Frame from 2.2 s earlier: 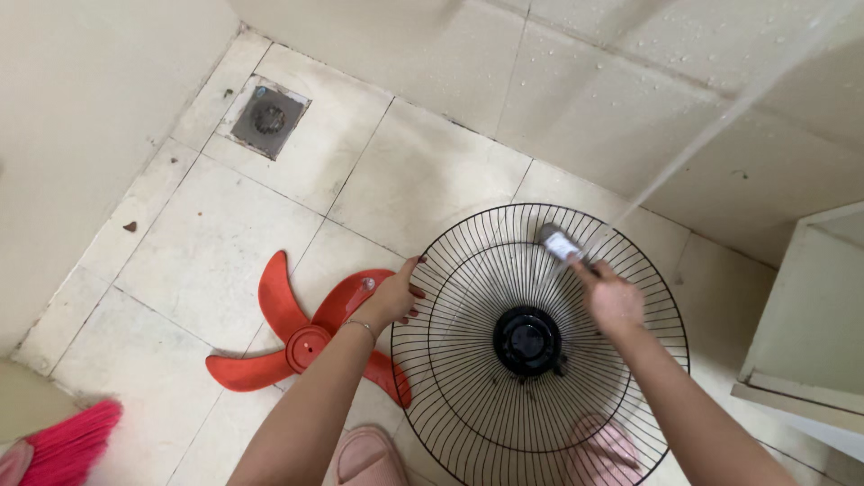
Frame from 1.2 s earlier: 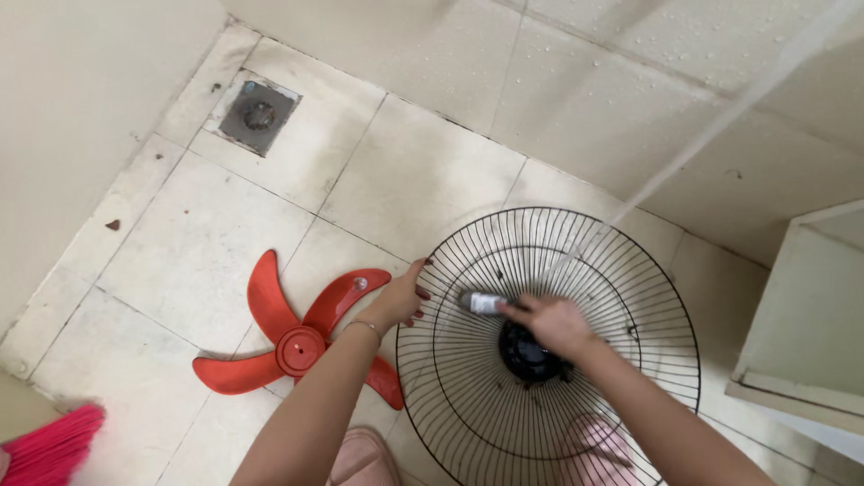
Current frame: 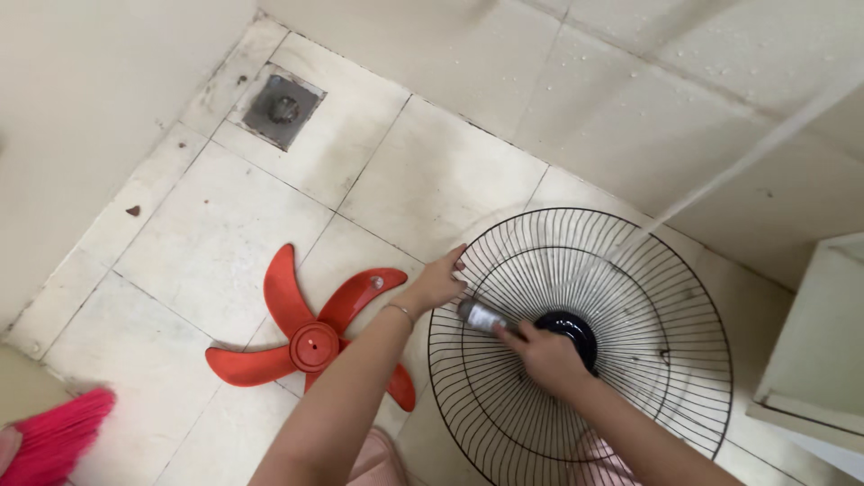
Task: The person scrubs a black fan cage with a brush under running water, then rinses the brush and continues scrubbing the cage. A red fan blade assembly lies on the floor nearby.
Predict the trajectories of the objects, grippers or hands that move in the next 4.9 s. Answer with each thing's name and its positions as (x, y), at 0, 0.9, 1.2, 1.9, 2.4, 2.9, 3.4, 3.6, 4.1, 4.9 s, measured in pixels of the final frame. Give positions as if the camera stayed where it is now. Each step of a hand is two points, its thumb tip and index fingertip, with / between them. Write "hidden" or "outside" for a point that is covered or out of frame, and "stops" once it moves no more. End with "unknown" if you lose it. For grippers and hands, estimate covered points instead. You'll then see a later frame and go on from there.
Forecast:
black wire fan cage: (574, 348) (576, 330) (572, 313) (557, 320) (548, 308) (522, 312) (532, 346) (529, 364) (532, 365) (540, 371)
scrub brush with white bristles: (491, 323) (597, 244) (546, 273) (619, 256) (612, 257) (570, 265) (585, 252) (513, 312) (510, 303) (507, 318)
left hand: (461, 282)/(463, 243) (439, 303)/(449, 244) (457, 300)/(430, 261) (430, 304)/(402, 252) (435, 378)/(415, 332) (393, 355)/(373, 299) (390, 328)/(395, 270) (389, 322)/(404, 266) (392, 322)/(416, 262) (397, 320)/(425, 260)
right hand: (532, 339)/(500, 320) (613, 282)/(594, 254) (570, 304)/(545, 277) (632, 283)/(626, 257) (624, 283)/(617, 257) (605, 298)/(567, 269) (599, 281)/(583, 259) (549, 321)/(528, 299) (551, 321)/(515, 303) (554, 324)/(513, 308)

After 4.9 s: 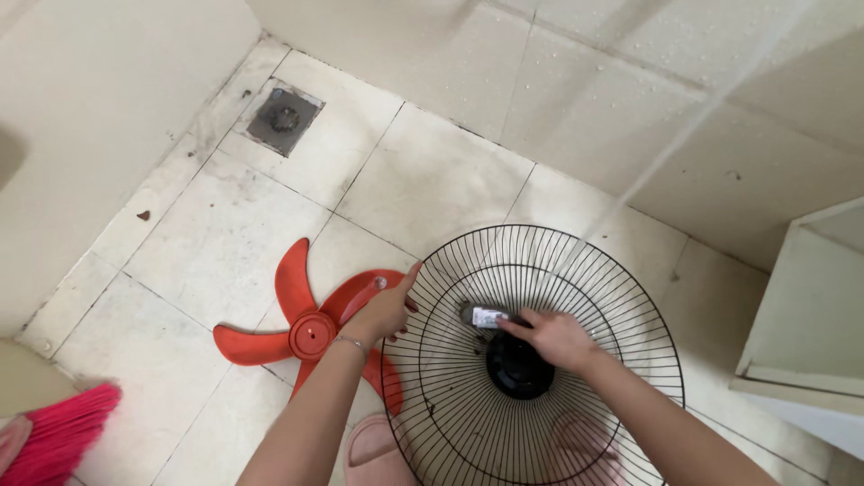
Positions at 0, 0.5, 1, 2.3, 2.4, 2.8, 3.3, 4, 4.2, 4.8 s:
scrub brush with white bristles: (497, 320) (504, 311) (533, 285) (565, 266) (565, 274) (569, 297) (586, 280) (592, 285) (592, 273) (598, 267)
left hand: (390, 320)/(416, 264) (396, 315)/(421, 262) (394, 316)/(419, 261) (401, 321)/(418, 266) (410, 318)/(416, 263) (414, 312)/(418, 276) stops
right hand: (542, 325)/(502, 310) (545, 326)/(504, 310) (555, 307)/(526, 287) (587, 284)/(580, 261) (583, 296)/(576, 278) (588, 314)/(576, 302) (601, 304)/(594, 285) (612, 305)/(600, 286) (610, 292)/(599, 275) (616, 288)/(608, 269)

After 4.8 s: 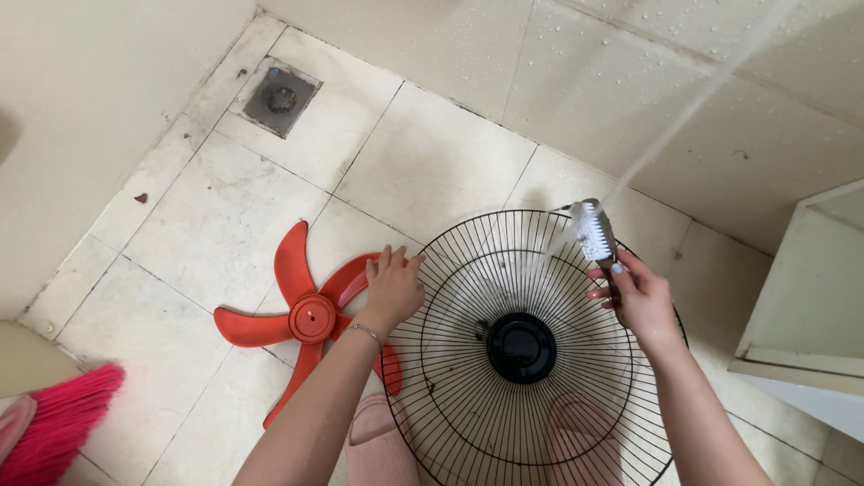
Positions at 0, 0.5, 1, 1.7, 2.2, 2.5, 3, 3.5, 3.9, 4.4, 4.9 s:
scrub brush with white bristles: (599, 246) (598, 270) (608, 258) (640, 184) (591, 237) (596, 256) (608, 241) (629, 231) (617, 236) (640, 232) (593, 233)
left hand: (415, 287)/(420, 255) (416, 283)/(422, 254) (422, 280)/(430, 255) (405, 284)/(399, 246) (392, 297)/(401, 261) (384, 308)/(392, 270) (423, 269)/(430, 243) (558, 217)/(561, 199) (565, 229)/(565, 220) (514, 191)/(518, 196) (402, 175)/(397, 158)
right hand: (617, 267)/(610, 248) (623, 290)/(612, 270) (636, 288)/(629, 266) (658, 208)/(653, 188) (619, 249)/(612, 237) (627, 265)/(619, 257) (639, 249)/(628, 242) (668, 247)/(654, 236) (655, 250)/(639, 241) (675, 249)/(661, 237) (617, 242)/(602, 236)

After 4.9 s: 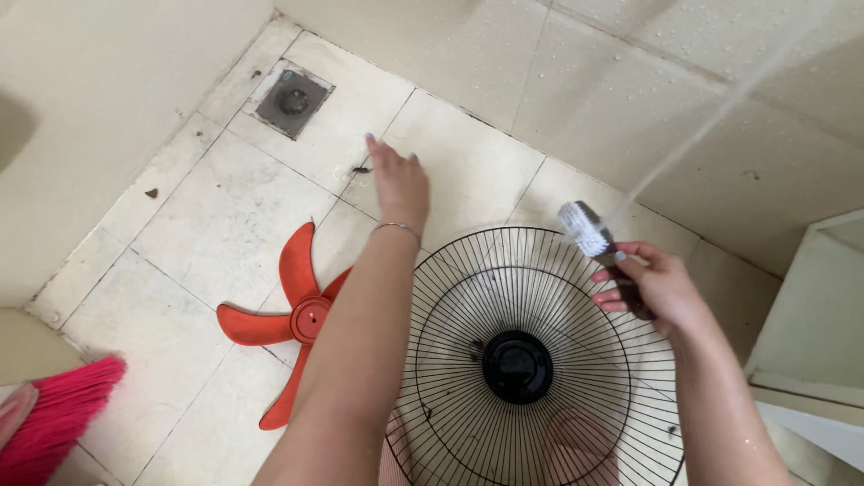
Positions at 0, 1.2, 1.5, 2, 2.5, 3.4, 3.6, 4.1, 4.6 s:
black wire fan cage: (525, 371) (525, 371) (524, 370) (541, 359) (543, 354) (623, 322) (543, 306) (522, 298) (529, 291)
scrub brush with white bristles: (599, 246) (585, 268) (510, 325) (517, 322) (563, 276) (820, 345) (736, 347) (661, 368) (611, 303)
left hand: (414, 181)/(410, 164) (497, 244)/(498, 220) (383, 344)/(382, 320) (420, 294)/(431, 275) (424, 292)/(436, 273) (546, 403)/(588, 410) (442, 407)/(480, 417) (460, 427)/(489, 409) (492, 408)/(491, 351)
right hand: (624, 255)/(608, 250) (593, 298)/(591, 280) (534, 348)/(520, 328) (550, 339)/(523, 320) (580, 304)/(564, 281) outside/(774, 321) (740, 356)/(711, 344) (643, 368)/(637, 369) (613, 336)/(628, 302)

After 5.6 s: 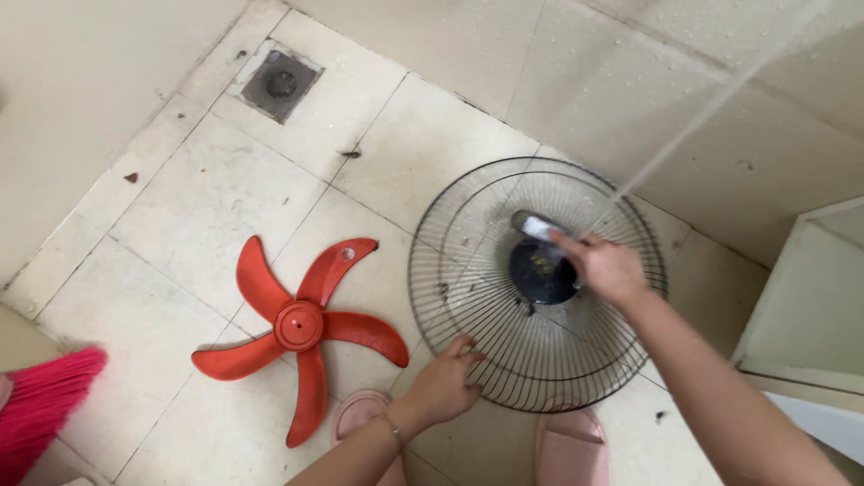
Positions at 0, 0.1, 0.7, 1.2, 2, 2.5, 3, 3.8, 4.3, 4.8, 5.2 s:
scrub brush with white bristles: (547, 234) (548, 224) (500, 326) (520, 370) (579, 349) (516, 287) (496, 387) (498, 426) (527, 259) (468, 293) (527, 254)
left hand: (480, 387)/(484, 353) (482, 387)/(484, 354) (458, 369)/(431, 325) (455, 368)/(438, 325) (448, 368)/(437, 327) (448, 373)/(436, 330) (436, 366)/(443, 327) (436, 355)/(449, 321) (439, 359)/(453, 324) (419, 345)/(425, 324) (409, 348)/(402, 327)
right hand: (570, 260)/(551, 235) (580, 246)/(568, 224) (527, 359)/(506, 331) (556, 404)/(523, 365) (602, 386)/(582, 356) (545, 317)/(522, 290) (533, 411)/(495, 385) (539, 447)/(503, 434) (547, 289)/(529, 258) (498, 322)/(471, 294) (542, 272)/(534, 270)

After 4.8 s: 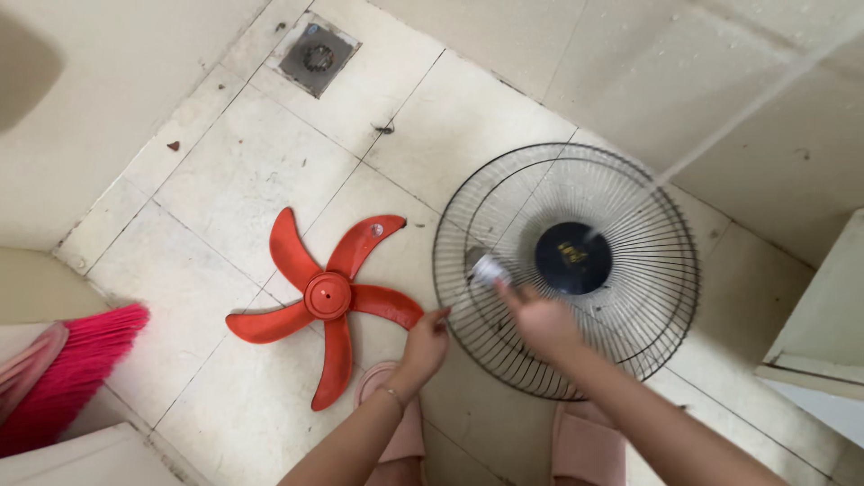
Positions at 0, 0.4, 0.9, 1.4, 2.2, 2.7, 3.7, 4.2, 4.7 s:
black wire fan cage: (568, 267) (558, 271) (579, 261) (589, 278) (585, 302) (465, 315) (425, 328) stops
scrub brush with white bristles: (494, 277) (558, 239) (697, 235) (682, 247) (667, 238) (679, 209) (670, 224) (663, 230) (659, 231)
left hand: (441, 325)/(448, 305) (431, 328)/(425, 307) (440, 285)/(447, 284) (445, 264)/(452, 251) (460, 287)/(447, 278) (330, 326)/(316, 314) (608, 180)/(599, 178) (612, 221)/(599, 226) (628, 221)/(624, 219)
right hand: (523, 307)/(497, 277) (573, 258)/(565, 256) (693, 253)/(688, 252) (688, 252)/(672, 261) (676, 251)/(669, 263) (691, 213)/(678, 212) (684, 229)/(671, 228) (672, 237)/(662, 232) (668, 240)/(655, 236)

